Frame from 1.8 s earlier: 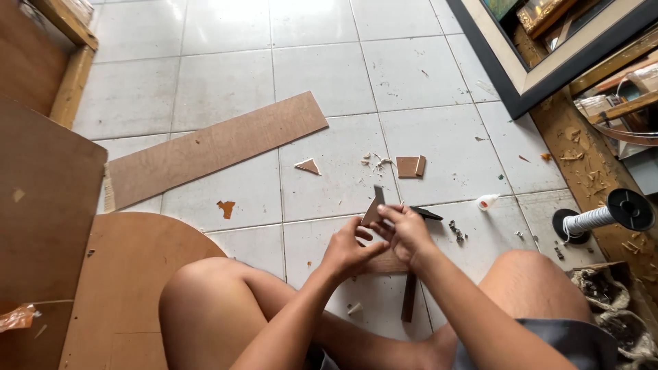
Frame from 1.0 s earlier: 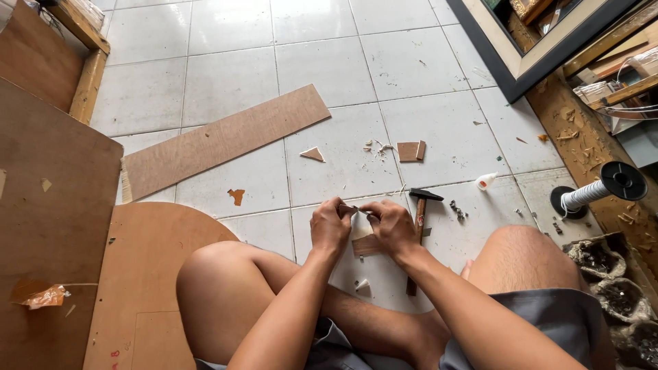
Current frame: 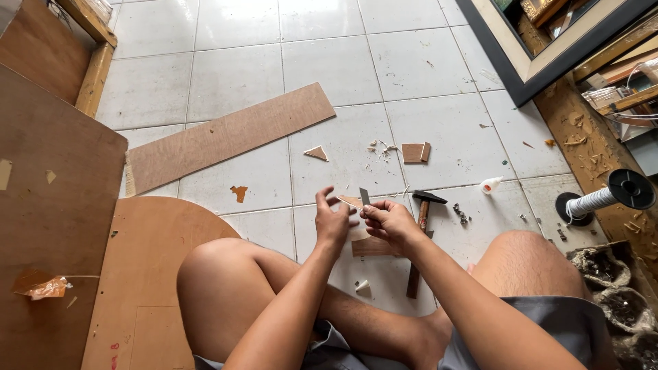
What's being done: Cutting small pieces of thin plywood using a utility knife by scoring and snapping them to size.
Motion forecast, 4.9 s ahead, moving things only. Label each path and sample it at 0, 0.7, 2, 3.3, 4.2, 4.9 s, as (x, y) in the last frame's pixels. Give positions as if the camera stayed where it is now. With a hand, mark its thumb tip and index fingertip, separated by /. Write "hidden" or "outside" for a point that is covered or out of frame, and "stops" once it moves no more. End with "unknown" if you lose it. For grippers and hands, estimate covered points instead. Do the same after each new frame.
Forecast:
utility knife blade: (365, 197) (359, 209) (357, 215) (352, 215) (350, 211) (366, 197)
small plywood triangle: (352, 202) (343, 210) stops
left hand: (346, 205)/(331, 188) (335, 210)/(341, 216) (336, 213)/(343, 217) (335, 214)/(343, 218) (334, 212)/(343, 218) (352, 216)/(349, 209)
right hand: (365, 206)/(368, 208) (369, 215)/(361, 207) (365, 218)/(361, 223) (365, 218)/(363, 226) (357, 212)/(357, 220) (372, 207)/(373, 201)

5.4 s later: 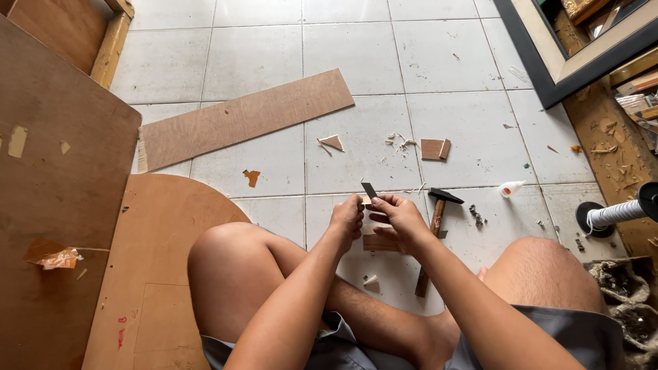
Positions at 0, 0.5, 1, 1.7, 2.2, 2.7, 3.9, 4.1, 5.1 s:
utility knife blade: (369, 191) (370, 200) (371, 203) (368, 207) (371, 198) (370, 198) (365, 196) (365, 196) (385, 197)
left hand: (362, 200)/(359, 210) (351, 200)/(356, 209) (347, 201)/(355, 209) (346, 202)/(353, 208) (352, 203)/(356, 213) (352, 204)/(358, 212) (350, 201)/(356, 209) (351, 200)/(355, 209) (362, 196)/(368, 209)
right hand: (373, 198)/(374, 199) (380, 205)/(375, 200) (380, 204)/(379, 210) (377, 206)/(378, 217) (377, 203)/(376, 209) (374, 205)/(375, 214) (370, 200)/(370, 208) (369, 198)/(370, 205) (394, 197)/(392, 195)

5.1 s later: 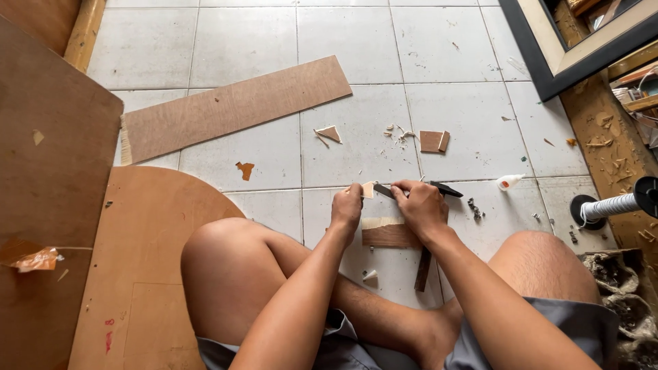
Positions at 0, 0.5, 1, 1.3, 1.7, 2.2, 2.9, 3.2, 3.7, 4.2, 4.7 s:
utility knife blade: (383, 190) (394, 187) (391, 187) (387, 192) (378, 187) (365, 187) (359, 184) (373, 183) (366, 176) (358, 140) (358, 140)
small plywood triangle: (368, 189) (378, 186) (364, 192) (363, 192) (362, 191) (361, 193) (363, 192) (364, 192) (353, 139) (318, 137) (319, 171)
small pale-edged plywood triangle: (329, 134) (329, 134) (329, 134) (329, 134) (329, 134) (329, 134) (329, 134) (329, 134) (329, 134) (316, 119) (328, 158)
left hand: (360, 188)/(366, 202) (374, 181)/(362, 196) (360, 191)/(364, 200) (358, 192)/(365, 199) (353, 191)/(361, 199) (353, 191)/(362, 199) (357, 191)/(364, 200) (356, 191)/(365, 198) (356, 144)/(354, 149) (314, 148)/(314, 146) (327, 134)/(314, 143)
right hand: (393, 190)/(391, 188) (404, 174)/(413, 182) (396, 202)/(395, 193) (395, 202)/(395, 194) (386, 197)/(384, 192) (375, 195)/(370, 193) (371, 191)/(367, 193) (382, 191)/(378, 188) (378, 174)/(376, 171) (331, 121)/(320, 116) (330, 158)/(332, 151)

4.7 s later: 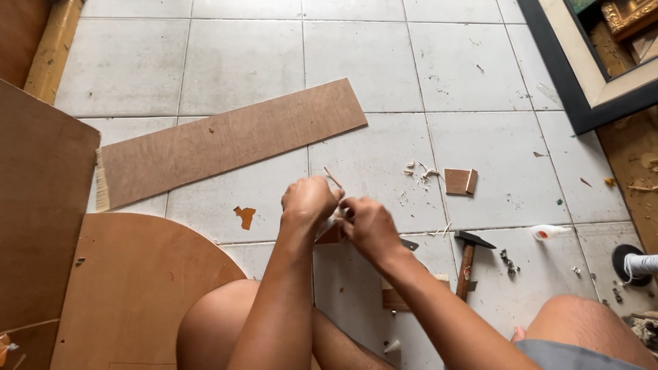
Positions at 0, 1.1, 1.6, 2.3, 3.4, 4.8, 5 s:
utility knife blade: (409, 245) (407, 238) (420, 212) hidden hidden hidden hidden
small plywood triangle: (329, 235) hidden (308, 245) stops
small pale-edged plywood triangle: (338, 216) hidden hidden (327, 231) stops
plywood square, cut to a triangle: (458, 182) (366, 189) (387, 202) (382, 194) (383, 196) (388, 199) (390, 197)
left hand: (339, 194)/(323, 202) (370, 189)/(368, 178) (375, 206)/(382, 199) (386, 200)/(386, 201) (385, 202)/(384, 202) (373, 198)/(388, 180) (384, 203)/(390, 198)
right hand: (342, 218)/(343, 208) (399, 242)/(397, 226) (410, 226)/(411, 215) (396, 182)/(401, 183) (395, 181)/(400, 185) (409, 192)/(411, 198) (403, 183)/(407, 188)

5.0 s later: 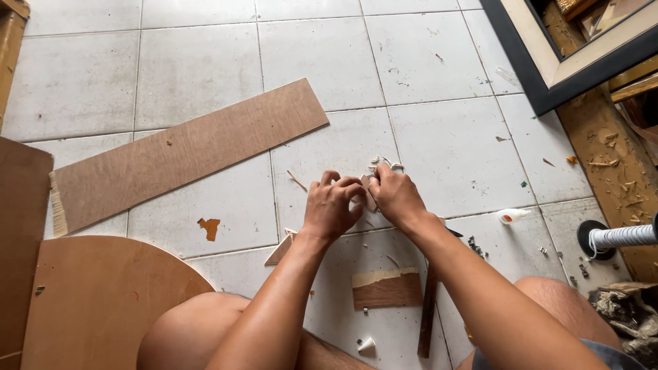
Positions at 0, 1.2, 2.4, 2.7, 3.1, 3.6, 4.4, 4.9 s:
utility knife blade: hidden (381, 228) (382, 214) (382, 211) (382, 211) (373, 209) (373, 196) (383, 190)
plywood square, cut to a triangle: (367, 193) (370, 193) (383, 185) (380, 191) (364, 180) (359, 189) stops
left hand: (354, 202)/(360, 196) (360, 201)/(357, 201) (380, 194)/(376, 192) (377, 186)/(376, 186) (366, 186)/(359, 180) (352, 189)/(361, 182) (361, 191)/(361, 197) (360, 188)/(367, 189)
right hand: (372, 180)/(377, 185) (381, 231)/(382, 232) (390, 194)/(387, 192) (411, 187)/(406, 185) (396, 198)/(397, 190) (386, 221)/(384, 215) (383, 208)/(376, 200) (387, 203)/(384, 191)

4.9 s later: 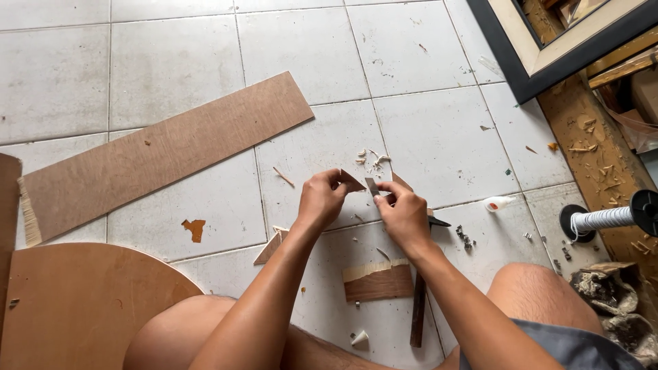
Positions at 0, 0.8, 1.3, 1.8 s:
utility knife blade: (372, 187) (410, 163) (375, 175) (374, 188)
plywood square, cut to a triangle: (351, 183) (350, 162) (369, 189) (355, 199)
left hand: (349, 185)/(355, 186) (348, 172)/(342, 173) (352, 176)/(354, 154) (350, 194)/(356, 203)
right hand: (376, 199)/(373, 187) (407, 176)/(410, 177) (380, 186)/(385, 188) (381, 199)/(386, 197)

